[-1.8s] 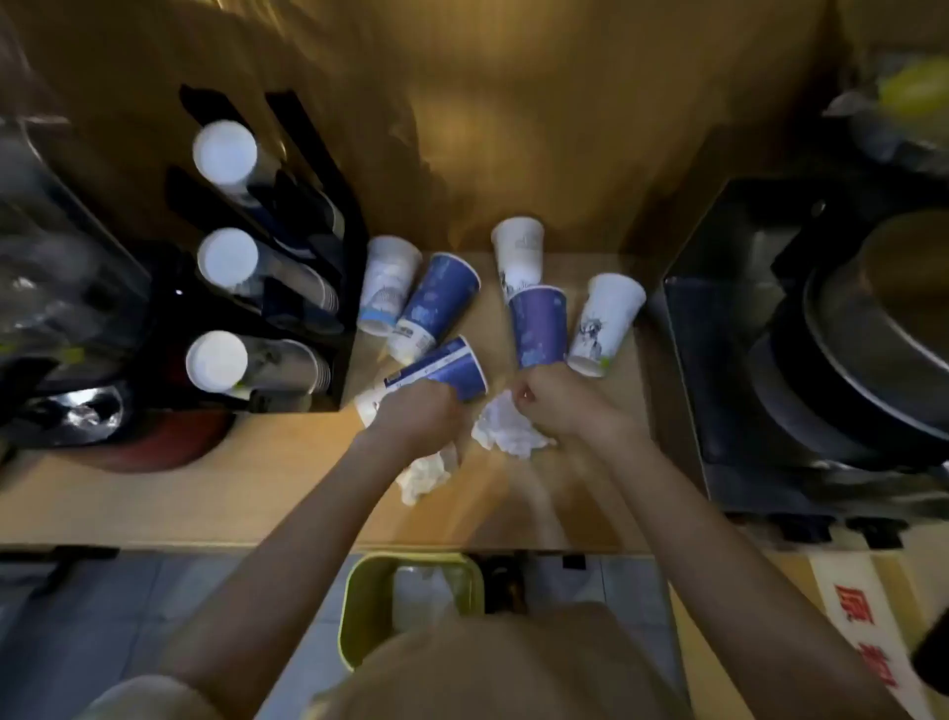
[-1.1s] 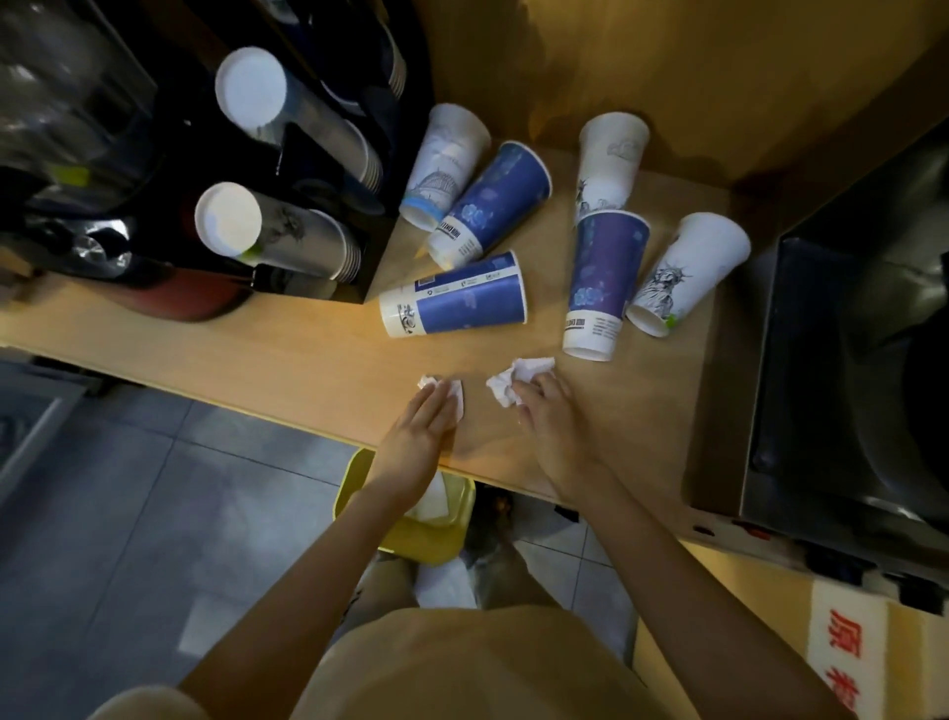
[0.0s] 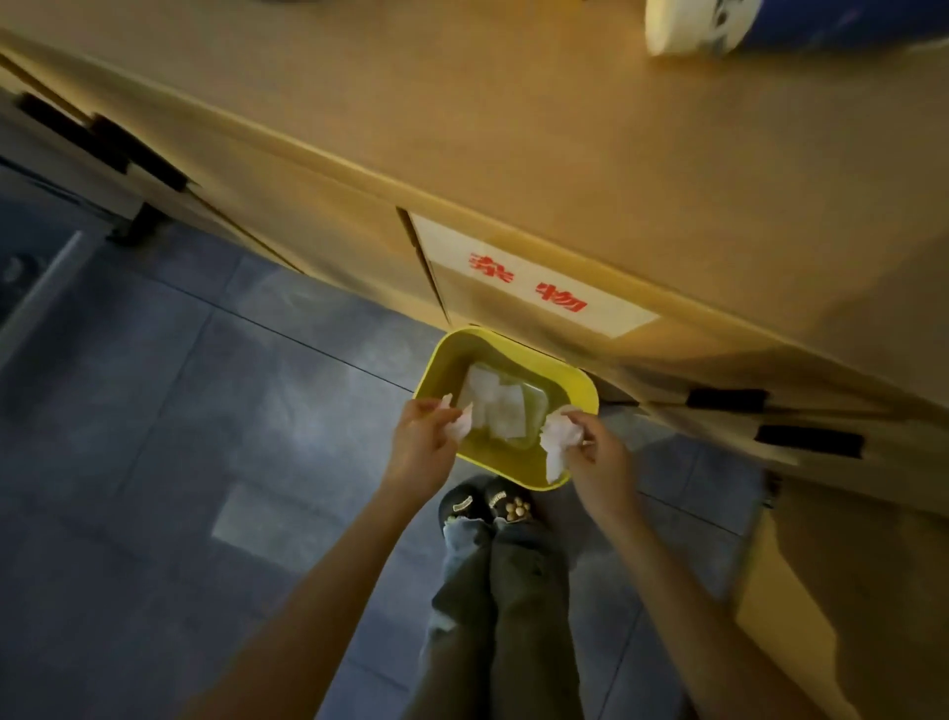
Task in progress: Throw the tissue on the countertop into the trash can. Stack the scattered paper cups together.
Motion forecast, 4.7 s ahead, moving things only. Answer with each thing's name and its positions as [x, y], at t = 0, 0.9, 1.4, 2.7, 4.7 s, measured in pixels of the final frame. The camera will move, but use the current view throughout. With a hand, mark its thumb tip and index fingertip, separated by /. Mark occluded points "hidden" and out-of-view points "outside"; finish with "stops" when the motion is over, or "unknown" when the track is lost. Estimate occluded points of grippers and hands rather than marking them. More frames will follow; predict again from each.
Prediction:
crumpled white tissue: [458, 420] [503, 417] [503, 417] [503, 417] hidden
crumpled white tissue: [559, 441] [531, 427] [531, 427] [531, 427] hidden
blue paper cup: [801, 22] [801, 22] [801, 22] [811, 32] outside
left hand: [452, 426]/[456, 410] [490, 416]/[488, 421] [592, 225]/[580, 239] [852, 74]/outside outside
right hand: [571, 439]/[556, 413] [549, 417]/[538, 409] [630, 235]/[618, 263] outside outside

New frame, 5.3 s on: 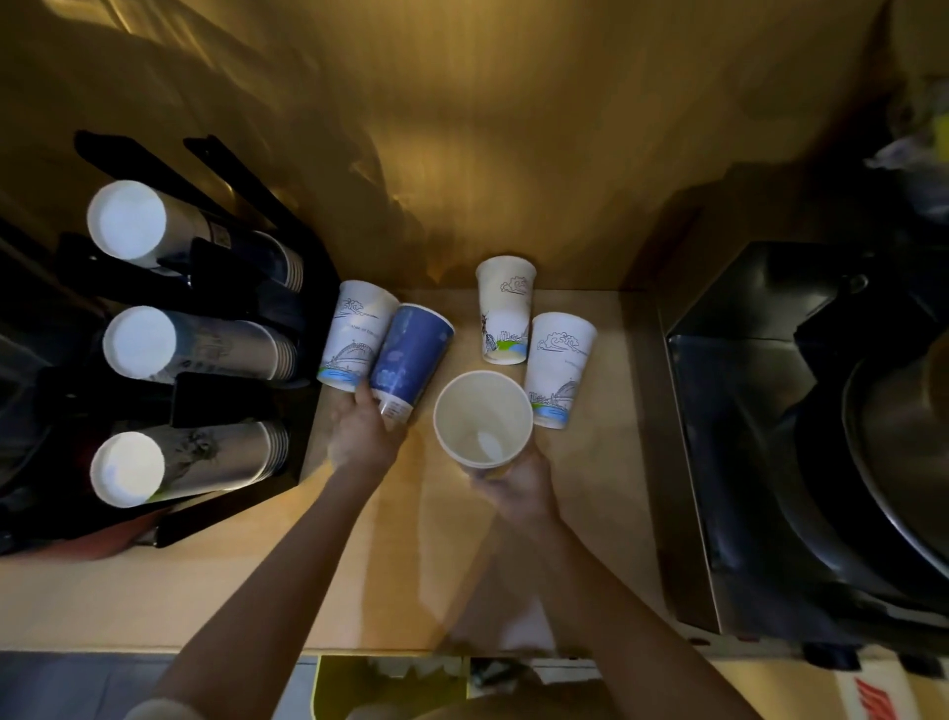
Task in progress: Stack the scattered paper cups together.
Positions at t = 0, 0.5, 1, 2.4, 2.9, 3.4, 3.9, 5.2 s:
blue paper cup: [483, 420] [485, 415] [512, 416] [614, 439] [661, 455] [664, 464] stops
purple-blue paper cup: [486, 468] [488, 464] [500, 455] hidden hidden [620, 480] stops
blue paper cup: [408, 361] [366, 310] [438, 388] [619, 432] [667, 449] [673, 459] stops
white printed paper cup: [558, 368] [558, 368] [558, 368] [558, 368] [558, 368] [558, 368] [555, 340] [503, 377]
white printed paper cup: [506, 309] [506, 309] [506, 309] [506, 309] [506, 309] [506, 309] [504, 300] [430, 323]
left hand: [407, 426]/[363, 380] [414, 426]/[363, 354] [486, 472]/[467, 408] [643, 499]/[599, 377] [680, 517]/[649, 393] [597, 461]/[586, 384] [503, 328]/[480, 276] [451, 383]/[414, 345]
right hand: [468, 478]/[502, 427] [462, 479]/[494, 429] [475, 475]/[490, 430] [579, 499]/[608, 455] [607, 514]/[641, 506] [547, 476]/[558, 468] [520, 355]/[574, 326] [476, 420]/[521, 366]

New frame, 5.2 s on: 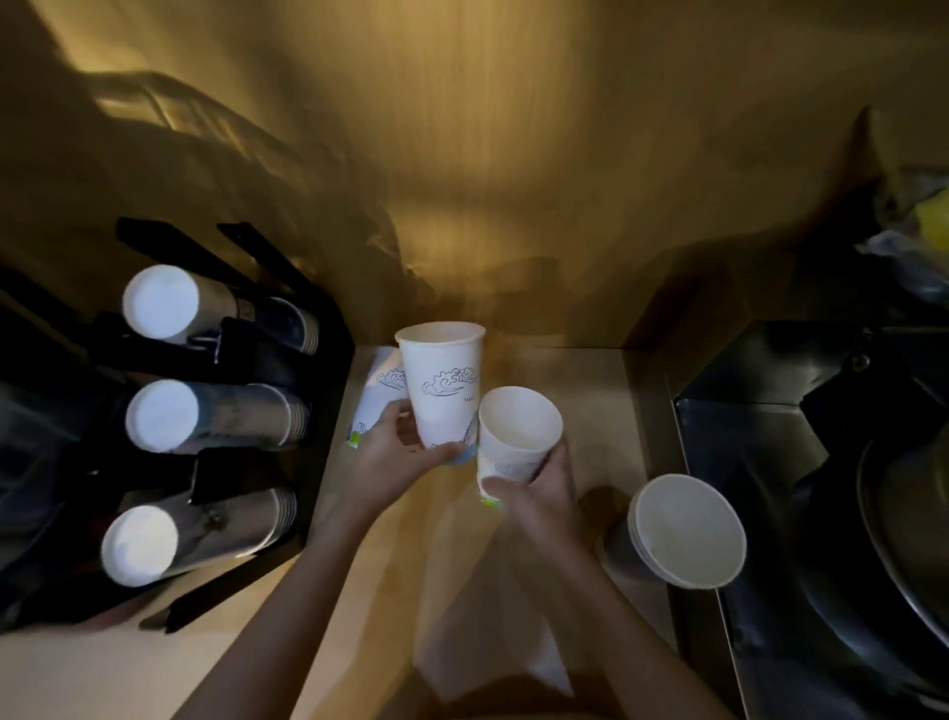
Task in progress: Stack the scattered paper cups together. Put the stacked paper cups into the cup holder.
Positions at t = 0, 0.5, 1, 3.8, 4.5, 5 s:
white printed paper cup: [515, 442] [519, 499] [518, 514] [501, 492] [205, 555] outside
white printed paper cup: [442, 386] [443, 429] [514, 468] [498, 459] [232, 554] outside
white printed paper cup: [378, 395] [378, 395] [378, 395] [497, 447] [273, 543] [53, 553]
left hand: [464, 451]/[426, 411] [489, 492]/[448, 422] [524, 515]/[477, 436] [517, 490]/[468, 414] [148, 547]/[298, 587] outside
right hand: [488, 487]/[532, 431] [478, 520]/[523, 456] [497, 510]/[525, 459] [485, 498]/[503, 455] [325, 492]/[271, 434] outside/[40, 569]

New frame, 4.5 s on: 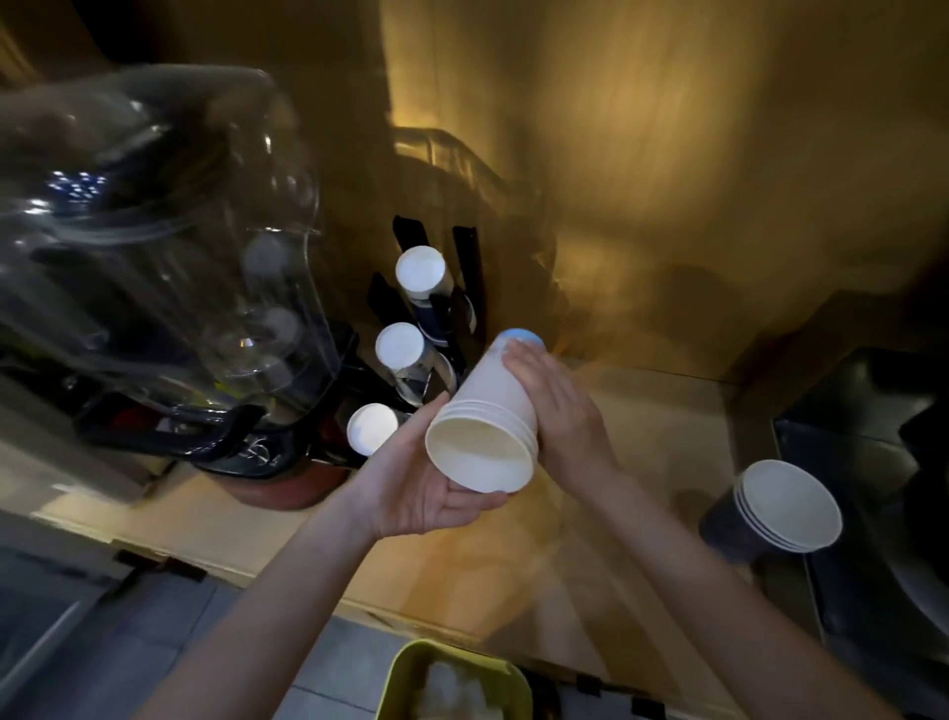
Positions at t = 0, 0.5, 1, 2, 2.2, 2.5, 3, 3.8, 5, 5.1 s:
blue paper cup: [776, 512] [776, 512] [776, 512] [776, 512] [776, 512] [776, 512] [768, 508] [755, 502] [524, 342] [527, 330]
purple-blue paper cup: [735, 527] [735, 527] [735, 527] [735, 527] [735, 527] [735, 527] [737, 530] [739, 534] [527, 323] [533, 316]
blue paper cup: [790, 505] [790, 505] [790, 505] [790, 505] [790, 505] [790, 505] [790, 505] [770, 491] [523, 350] [522, 338]
white printed paper cup: [494, 395] [377, 380] [380, 400] [380, 428] stops
white printed paper cup: [488, 411] [378, 387] [380, 405] [383, 429] stops
white printed paper cup: [483, 430] [344, 401] [353, 409] [377, 430] [375, 433] [380, 434] [388, 436] stops
left hand: [449, 392]/[509, 453] [370, 476]/[343, 394] [352, 466]/[333, 376] [388, 443]/[372, 394] [383, 449]/[365, 394] [401, 440]/[404, 400] [702, 471]/[688, 405] [743, 476]/[705, 500] [527, 425]/[498, 347] [522, 415]/[488, 336]
right hand: [520, 404]/[511, 348] [355, 461]/[386, 394] [333, 457]/[384, 387] [396, 429]/[389, 409] [398, 442]/[389, 429] [418, 444]/[408, 433] [709, 470]/[733, 419] [816, 518]/[793, 515] [525, 401]/[550, 343] [488, 404]/[523, 338]

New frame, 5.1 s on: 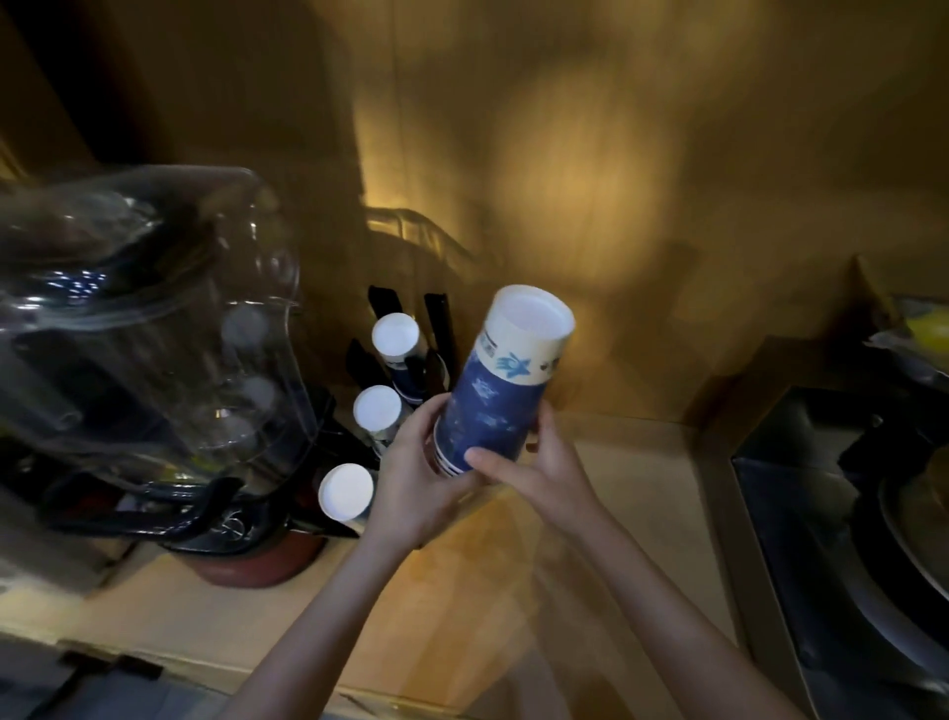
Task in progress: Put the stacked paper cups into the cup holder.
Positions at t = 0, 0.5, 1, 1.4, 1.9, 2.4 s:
blue paper cup: [500, 389] [422, 317] [382, 285] [383, 294] [403, 320] [405, 314]
purple-blue paper cup: [504, 376] [425, 304] [383, 278] [382, 290] [400, 319] [403, 311]
blue paper cup: [495, 398] [426, 328] [388, 297] [389, 305] [406, 329] [406, 321]
left hand: [500, 470]/[464, 397] [426, 384]/[388, 311] [403, 294]/[344, 223] [398, 297]/[353, 247] [414, 334]/[387, 296] [419, 331]/[382, 292]
right hand: [467, 462]/[496, 398] [394, 383]/[429, 306] [369, 343]/[397, 281] [379, 350]/[411, 287] [409, 350]/[414, 298] [413, 331]/[413, 288]

